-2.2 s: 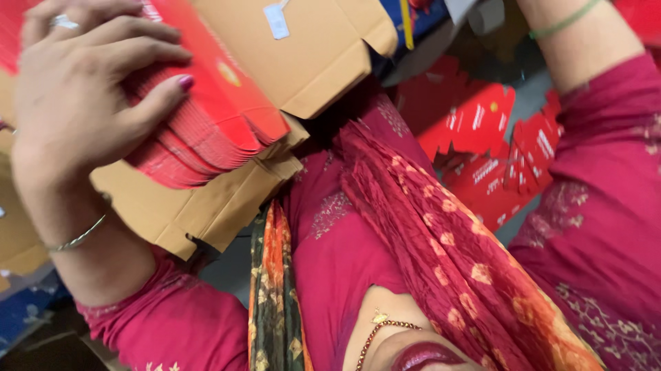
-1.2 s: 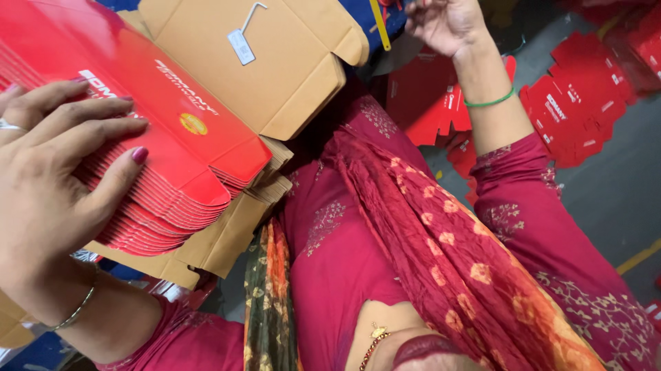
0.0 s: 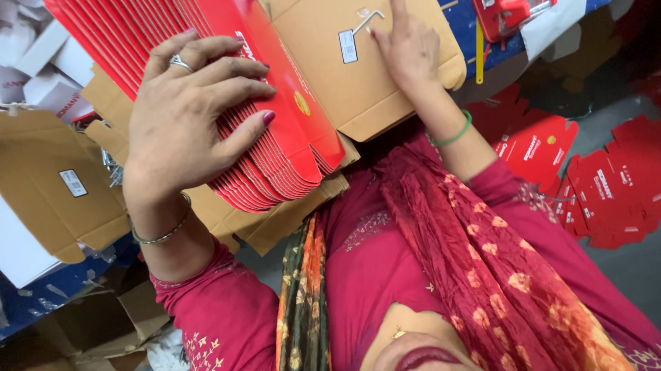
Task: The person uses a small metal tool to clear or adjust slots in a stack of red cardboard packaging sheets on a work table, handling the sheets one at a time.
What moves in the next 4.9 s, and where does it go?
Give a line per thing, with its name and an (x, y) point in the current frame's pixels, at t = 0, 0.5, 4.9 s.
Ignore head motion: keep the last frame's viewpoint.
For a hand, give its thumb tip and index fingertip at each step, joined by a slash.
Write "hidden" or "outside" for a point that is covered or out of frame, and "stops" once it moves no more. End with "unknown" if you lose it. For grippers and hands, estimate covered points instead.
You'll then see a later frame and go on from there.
stack of red cardboard sheets: (222, 93) (210, 94) (263, 96)
left hand: (265, 116)/(261, 98) (258, 119)/(258, 99) (253, 105)/(259, 92)
right hand: (373, 31)/(391, 6) (409, 39)/outside (389, 32)/(391, 43)

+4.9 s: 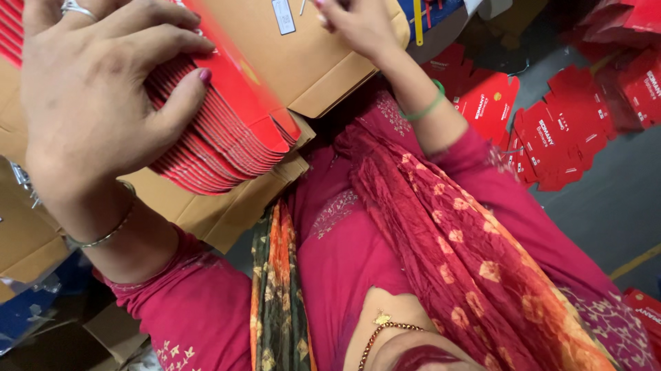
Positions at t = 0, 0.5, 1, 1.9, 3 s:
stack of red cardboard sheets: (181, 77) (170, 83) (155, 91) (163, 84) (164, 84)
flat cardboard box sheet: (305, 36) (305, 36) (300, 36) (297, 42) (294, 44)
small metal hex key: (304, 6) (298, 11) (286, 22) stops

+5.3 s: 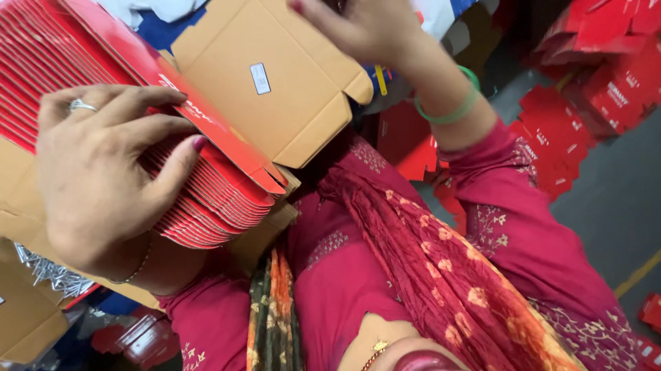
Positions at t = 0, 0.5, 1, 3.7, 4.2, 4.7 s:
stack of red cardboard sheets: (145, 124) (117, 130) (119, 131) (184, 152) (193, 154) (197, 151)
left hand: (194, 141)/(184, 127) (185, 143)/(174, 130) (179, 140)/(170, 132) (179, 141)/(180, 133) (189, 131)/(191, 122) (197, 133)/(192, 118)

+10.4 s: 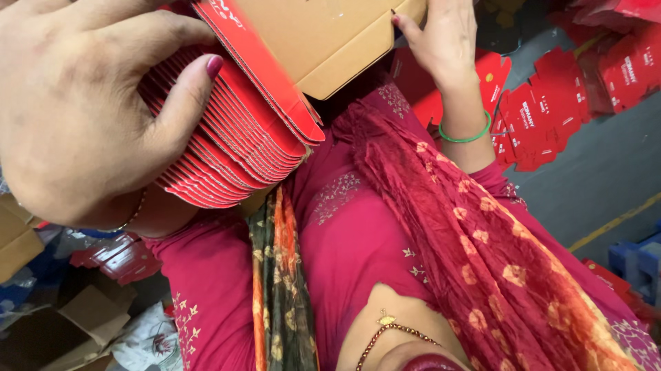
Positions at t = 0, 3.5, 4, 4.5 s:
stack of red cardboard sheets: (201, 88) (246, 47) (212, 73) (210, 80)
left hand: (176, 89)/(189, 67) (218, 66)/(226, 54) (196, 72)/(212, 54) (183, 68)/(200, 49)
right hand: (398, 14)/outside (438, 11)/(428, 23) unknown

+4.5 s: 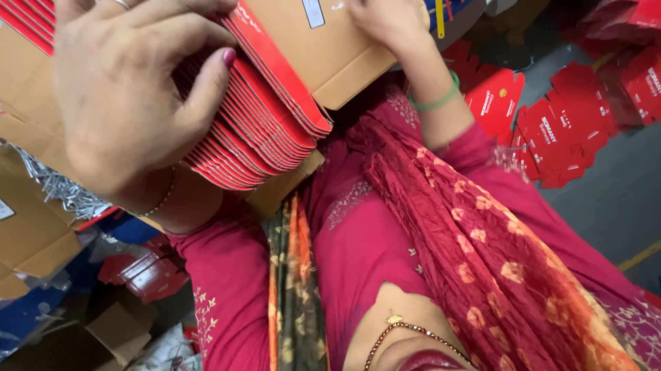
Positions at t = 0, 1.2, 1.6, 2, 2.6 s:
stack of red cardboard sheets: (222, 77) (201, 59) (180, 82) (176, 84) (192, 74)
left hand: (200, 66)/(214, 50) (217, 66)/(224, 64) (207, 79)/(206, 79) (211, 85)/(200, 84) (213, 80)/(214, 78)
right hand: outside/(370, 3) (295, 162)/(285, 86) outside outside (341, 3)/(338, 2)

